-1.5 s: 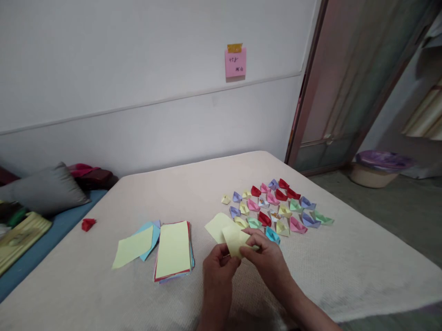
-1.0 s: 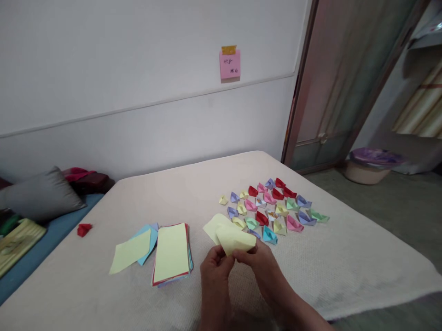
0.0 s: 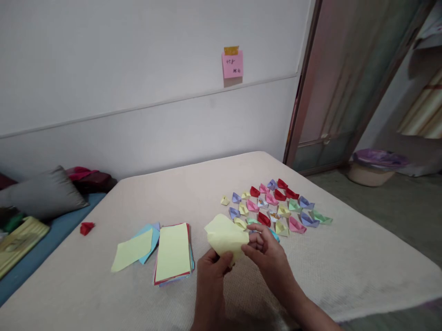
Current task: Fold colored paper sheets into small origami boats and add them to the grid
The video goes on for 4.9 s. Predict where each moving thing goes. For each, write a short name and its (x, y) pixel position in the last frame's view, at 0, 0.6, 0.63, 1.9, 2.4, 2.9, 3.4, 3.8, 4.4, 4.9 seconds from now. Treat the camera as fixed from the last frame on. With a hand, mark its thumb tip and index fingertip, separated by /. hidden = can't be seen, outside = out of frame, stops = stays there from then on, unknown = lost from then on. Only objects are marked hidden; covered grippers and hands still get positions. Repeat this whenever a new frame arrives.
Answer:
pale yellow folded paper: (229, 242) (231, 242) (231, 242) (234, 247) (231, 248) (239, 257) (238, 256) (236, 255) (237, 256) (232, 262)
left hand: (234, 250)/(234, 245) (237, 252)/(237, 245) (237, 252)/(237, 246) (220, 244)/(234, 246) (227, 246)/(236, 254) (239, 251)/(244, 253) (232, 250)/(225, 246) (226, 250)/(224, 247) (227, 250)/(229, 251) (226, 249)/(228, 255)
right hand: (244, 243)/(248, 229) (244, 244)/(247, 235) (244, 244)/(247, 236) (245, 254)/(239, 255) (245, 256)/(237, 258) (242, 254)/(242, 239) (237, 259)/(236, 247) (237, 257)/(235, 251) (233, 253)/(233, 254) (235, 263)/(230, 254)

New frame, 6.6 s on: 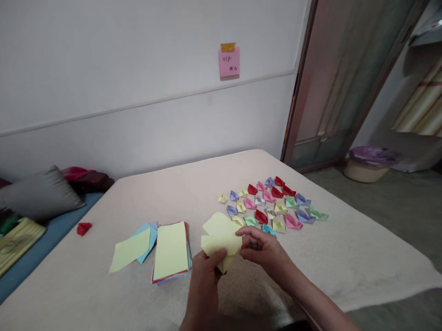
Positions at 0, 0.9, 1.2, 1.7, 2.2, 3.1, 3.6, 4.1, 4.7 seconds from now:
pale yellow folded paper: (222, 246) (223, 246) (226, 246) (227, 246) (240, 264) (240, 251) (239, 256) (233, 257) (228, 253)
left hand: (227, 248)/(229, 241) (227, 248)/(229, 246) (231, 249)/(234, 247) (230, 248)/(232, 242) (236, 257)/(238, 260) (243, 261)/(241, 255) (238, 254)/(239, 250) (229, 249)/(230, 252) (217, 241)/(229, 242)
right hand: (241, 252)/(237, 236) (243, 235)/(240, 236) (235, 244)/(240, 253) (242, 241)/(241, 237) (238, 259)/(239, 261) (241, 251)/(243, 251) (243, 259)/(241, 257) (242, 256)/(231, 247) (239, 254)/(228, 255)

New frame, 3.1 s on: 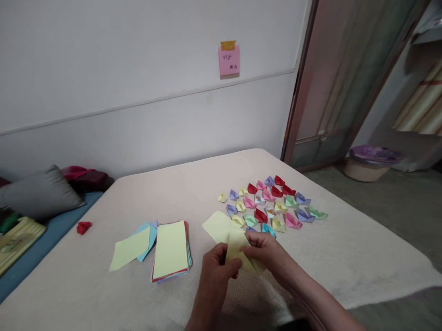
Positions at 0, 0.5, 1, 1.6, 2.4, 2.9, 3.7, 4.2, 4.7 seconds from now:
pale yellow folded paper: (239, 250) (238, 255) (232, 256) (227, 252) (224, 251) (235, 261) (231, 258) stops
left hand: (242, 260)/(241, 254) (238, 253)/(238, 249) (228, 248)/(230, 251) (216, 240)/(228, 241) (217, 240)/(223, 246) (232, 247)/(236, 256) (225, 247)/(216, 238) (222, 247)/(221, 244) (219, 250)/(223, 246)
right hand: (241, 250)/(243, 250) (242, 257)/(240, 256) (242, 255)/(230, 246) (239, 253)/(227, 254) (243, 258)/(236, 262) (236, 253)/(238, 252) (234, 255)/(235, 263) (234, 256)/(233, 264) (227, 258)/(229, 267)

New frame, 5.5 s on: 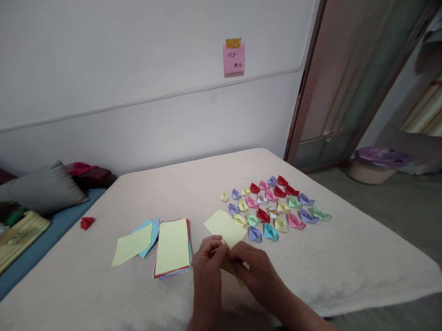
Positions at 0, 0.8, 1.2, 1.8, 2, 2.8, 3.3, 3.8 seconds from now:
pale yellow folded paper: (230, 261) (233, 264) (234, 253) (229, 250) (229, 250) (232, 249) (231, 249) (233, 244)
left hand: (226, 244)/(227, 248) (224, 240)/(224, 239) (234, 248)/(236, 246) (229, 246)/(232, 243) (228, 246)/(231, 244) (233, 246)/(234, 247) (230, 244)/(232, 246) (231, 242)/(232, 241)
right hand: (234, 260)/(234, 271) (241, 265)/(238, 263) (242, 254)/(245, 247) (248, 251)/(243, 242) (246, 248)/(244, 241) (244, 250)/(239, 245) (239, 239)/(240, 245) (241, 248)/(235, 248)

